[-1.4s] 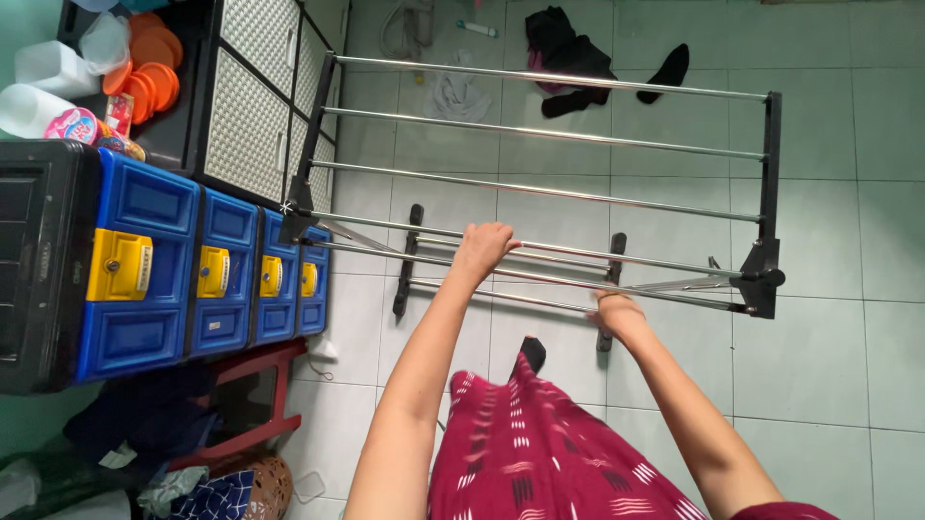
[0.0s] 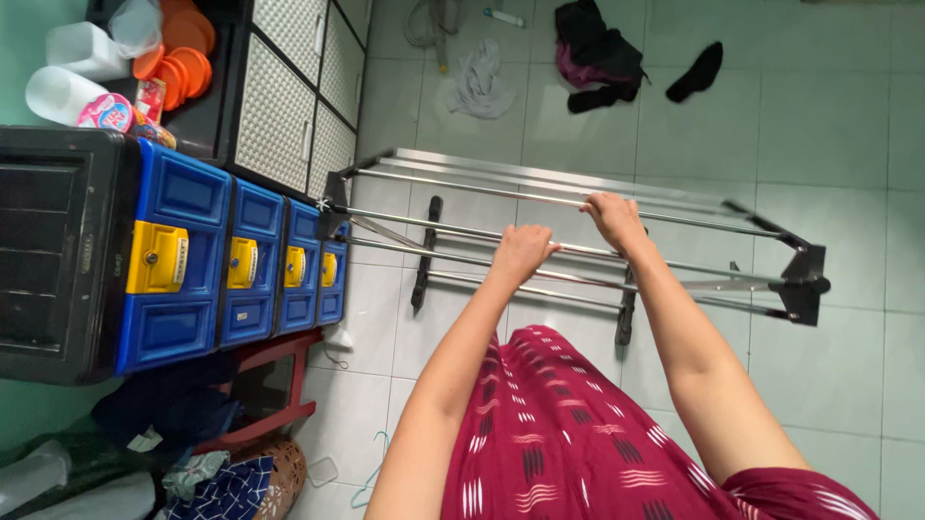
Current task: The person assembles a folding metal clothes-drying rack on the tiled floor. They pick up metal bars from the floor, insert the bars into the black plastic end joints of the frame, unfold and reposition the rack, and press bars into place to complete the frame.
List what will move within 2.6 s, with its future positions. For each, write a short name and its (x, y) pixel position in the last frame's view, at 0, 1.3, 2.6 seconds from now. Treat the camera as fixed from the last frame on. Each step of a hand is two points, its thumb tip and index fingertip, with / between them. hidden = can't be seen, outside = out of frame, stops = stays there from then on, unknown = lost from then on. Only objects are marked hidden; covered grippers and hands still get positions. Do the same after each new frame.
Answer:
folding metal clothes-drying rack: (561, 246) (560, 282) (560, 282)
left hand: (559, 247)/(543, 242) (631, 315)/(641, 244) (517, 366)/(529, 312)
right hand: (583, 207)/(584, 209) (649, 236)/(597, 221) (556, 348)/(563, 311)

